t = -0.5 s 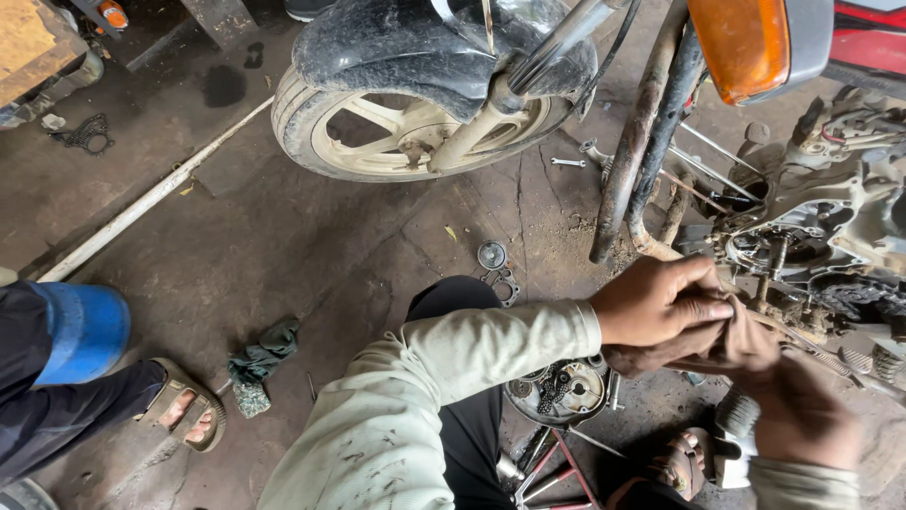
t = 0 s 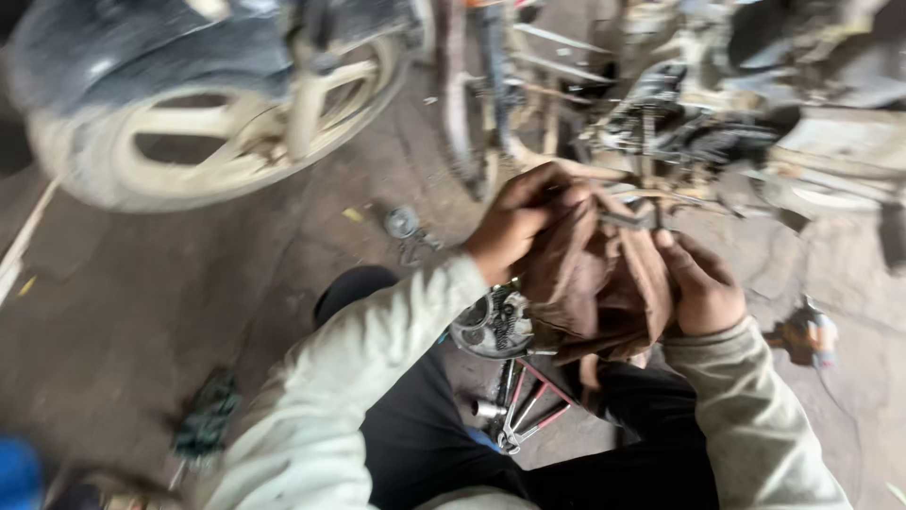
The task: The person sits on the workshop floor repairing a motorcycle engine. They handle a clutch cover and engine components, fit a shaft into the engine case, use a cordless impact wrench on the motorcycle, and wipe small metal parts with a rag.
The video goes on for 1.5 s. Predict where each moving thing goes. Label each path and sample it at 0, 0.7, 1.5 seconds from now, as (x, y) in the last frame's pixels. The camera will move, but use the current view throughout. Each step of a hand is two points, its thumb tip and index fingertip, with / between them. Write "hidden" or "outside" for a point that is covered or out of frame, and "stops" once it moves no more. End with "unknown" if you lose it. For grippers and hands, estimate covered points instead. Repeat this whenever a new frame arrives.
brown rag: (595, 276) (625, 273) (591, 263)
small dark metal part: (631, 220) (644, 250) (662, 296)
left hand: (576, 200)/(576, 198) (611, 272)/(592, 265) (592, 236)/(580, 231)
right hand: (674, 240)/(650, 236) (660, 257)/(648, 251) (667, 269)/(649, 263)

